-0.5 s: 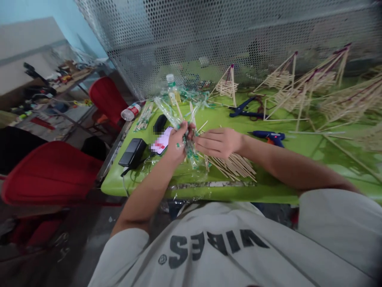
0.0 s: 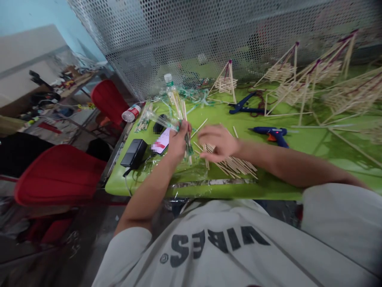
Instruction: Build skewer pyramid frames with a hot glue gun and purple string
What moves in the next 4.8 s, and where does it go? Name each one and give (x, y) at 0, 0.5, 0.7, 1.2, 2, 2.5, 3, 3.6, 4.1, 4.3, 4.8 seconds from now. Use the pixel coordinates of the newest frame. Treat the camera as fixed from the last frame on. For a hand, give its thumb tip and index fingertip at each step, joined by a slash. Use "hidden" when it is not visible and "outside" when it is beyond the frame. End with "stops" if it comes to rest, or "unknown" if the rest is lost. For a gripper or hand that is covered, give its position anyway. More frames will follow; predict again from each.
bunch of clear and green plastic wrappers: (183, 133) (194, 144) (197, 144) (198, 143) (166, 128) (160, 126) (167, 127) (161, 130) (159, 130) (158, 127) (147, 125)
few wooden skewers: (182, 116) (198, 129) (201, 130) (213, 126) (224, 136) hidden hidden hidden hidden hidden hidden
single clear and green wrapper: hidden (191, 110) (191, 110) (191, 110) (191, 110) (191, 110) (186, 126) hidden hidden hidden hidden
left hand: (186, 117)/(188, 131) (210, 140)/(204, 149) (211, 141)/(203, 150) (214, 143)/(206, 151) (162, 110)/(171, 125) (159, 112)/(167, 120) (164, 116)/(172, 124) (152, 122)/(160, 129) (156, 121)/(163, 127) (155, 113)/(167, 118) (152, 114)/(164, 119)
right hand: (198, 156)/(195, 147) (193, 133)/(208, 135) (195, 137)/(207, 137) (206, 110)/(216, 115) (218, 121)/(225, 123) (185, 129)/(193, 127) (181, 124)/(185, 126) (166, 103)/(175, 107) (170, 108)/(173, 111) (171, 124)/(177, 126) unknown

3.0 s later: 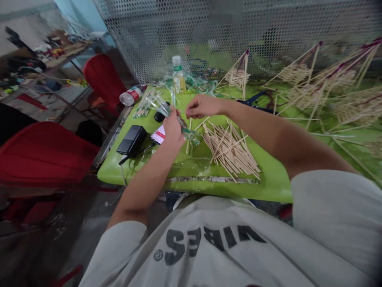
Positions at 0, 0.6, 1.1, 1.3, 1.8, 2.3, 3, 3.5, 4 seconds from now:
bunch of clear and green plastic wrappers: (170, 116) (163, 119) (162, 118) (161, 115) (150, 111) (155, 42) (193, 75) hidden hidden
single wooden skewer: (189, 139) (189, 139) (189, 139) (189, 139) (189, 139) (189, 139) (189, 139) (189, 134) (206, 141)
left hand: (169, 103)/(176, 114) (154, 108)/(162, 117) (159, 107)/(166, 115) (159, 98)/(172, 107) (157, 99)/(169, 107) (159, 103)/(166, 108) (170, 107)/(176, 116) (200, 130)/(190, 129) (202, 125)/(198, 124)
right hand: (185, 115)/(189, 117) (170, 89)/(179, 96) (175, 96)/(177, 100) (175, 113)/(181, 117) unknown

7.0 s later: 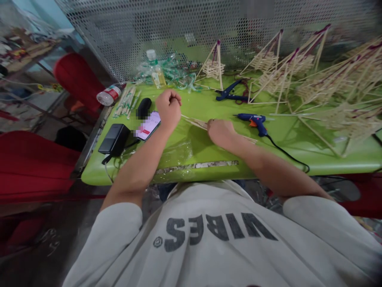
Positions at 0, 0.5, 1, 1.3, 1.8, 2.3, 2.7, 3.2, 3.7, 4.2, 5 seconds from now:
large bundle of wooden skewers: (220, 130) (224, 88) (241, 99) (248, 95) (224, 84) (236, 83) (226, 102) (226, 101) (212, 102) (169, 79) (166, 119)
pair of wooden skewers: hidden (223, 145) (225, 149) (217, 105) (212, 102) hidden hidden hidden hidden hidden hidden
left hand: (173, 102)/(179, 100) (187, 104)/(193, 105) (208, 136)/(212, 139) (199, 114)/(200, 120) (201, 112)/(203, 114) (191, 114)/(197, 113) (190, 103)/(191, 102) (188, 76)/(191, 75) (218, 120)/(213, 108) (181, 63)/(181, 84) (172, 104)/(168, 115)
right hand: (213, 130)/(210, 129) (222, 99)/(224, 99) (225, 105)/(230, 111) (229, 103)/(232, 110) (205, 90)/(211, 104) (218, 87)/(217, 98) (213, 94)/(213, 99) (210, 97)/(215, 99) (192, 120)/(199, 118) (225, 125)/(225, 119) (225, 124)/(217, 126)

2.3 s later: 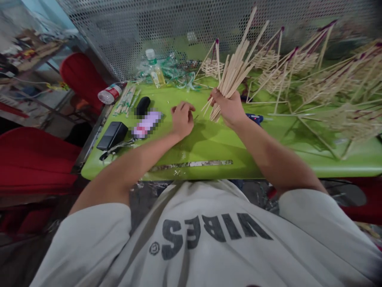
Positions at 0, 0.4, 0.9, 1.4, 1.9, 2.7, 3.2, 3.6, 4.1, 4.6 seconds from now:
large bundle of wooden skewers: (230, 82) (221, 101) (220, 100) (207, 100) (162, 78) (164, 118) (166, 119) stops
left hand: (188, 113)/(194, 111) (187, 102)/(188, 101) (183, 75)/(186, 74) (214, 119)/(209, 107) (175, 62)/(174, 83) (169, 103)/(164, 114) (172, 106)/(167, 114) (173, 106)/(169, 114) (174, 105)/(169, 115) (176, 107)/(170, 115)
right hand: (212, 86)/(213, 97) (208, 93)/(210, 98) (205, 96)/(211, 98) (187, 118)/(195, 116) (221, 125)/(222, 118) (222, 123)/(215, 125) (226, 129)/(216, 124) (228, 124)/(231, 126) (224, 124)/(228, 126) unknown

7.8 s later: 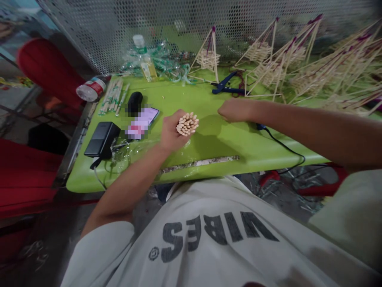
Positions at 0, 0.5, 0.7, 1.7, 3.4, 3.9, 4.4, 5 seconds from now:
large bundle of wooden skewers: (186, 125) (184, 122) (182, 119) (155, 108) hidden (179, 97) (189, 82) (193, 86)
left hand: (196, 127)/(187, 125) (195, 123)/(184, 124) (195, 120)/(183, 124) (169, 98)/(161, 107) unknown

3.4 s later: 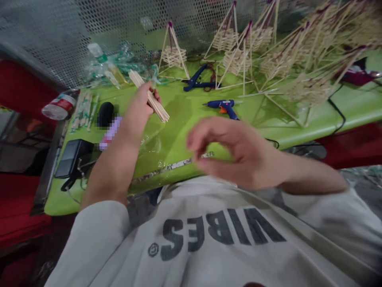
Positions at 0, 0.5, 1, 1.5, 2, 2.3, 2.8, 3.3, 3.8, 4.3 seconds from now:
large bundle of wooden skewers: hidden (152, 102) (152, 87) (157, 90) (142, 81) (142, 81) (142, 82) (122, 83) (141, 97) (142, 102)
small bunch of wooden skewers: hidden hidden hidden (171, 95) (176, 85) (160, 130) (162, 154) stops

